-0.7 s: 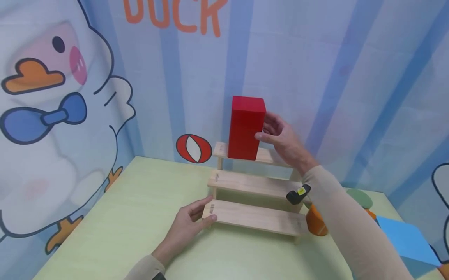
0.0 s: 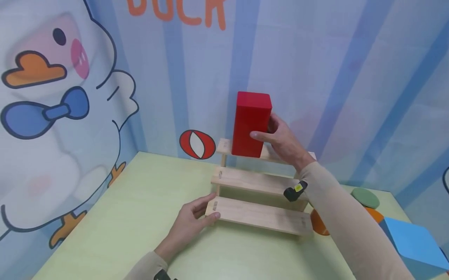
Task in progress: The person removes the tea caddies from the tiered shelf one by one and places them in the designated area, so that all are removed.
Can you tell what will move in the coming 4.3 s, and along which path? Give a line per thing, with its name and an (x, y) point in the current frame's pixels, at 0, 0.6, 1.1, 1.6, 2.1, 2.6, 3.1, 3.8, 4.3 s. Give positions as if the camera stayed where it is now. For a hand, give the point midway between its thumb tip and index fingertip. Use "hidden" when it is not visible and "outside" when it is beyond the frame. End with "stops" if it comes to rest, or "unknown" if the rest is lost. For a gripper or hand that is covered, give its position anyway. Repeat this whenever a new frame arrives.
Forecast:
red rectangular tea caddy: (251, 124) (251, 125) (252, 126) (261, 117) (295, 109) (347, 124) (371, 178) (357, 241) (350, 262)
right hand: (250, 125) (251, 125) (251, 125) (260, 118) (291, 113) (337, 128) (360, 175) (352, 230) (348, 248)

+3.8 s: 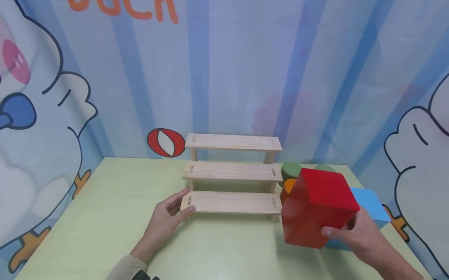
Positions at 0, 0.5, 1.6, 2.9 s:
red rectangular tea caddy: (316, 209) (313, 228) (311, 235) (312, 235)
right hand: (312, 201) (311, 217) (308, 225) (314, 212)

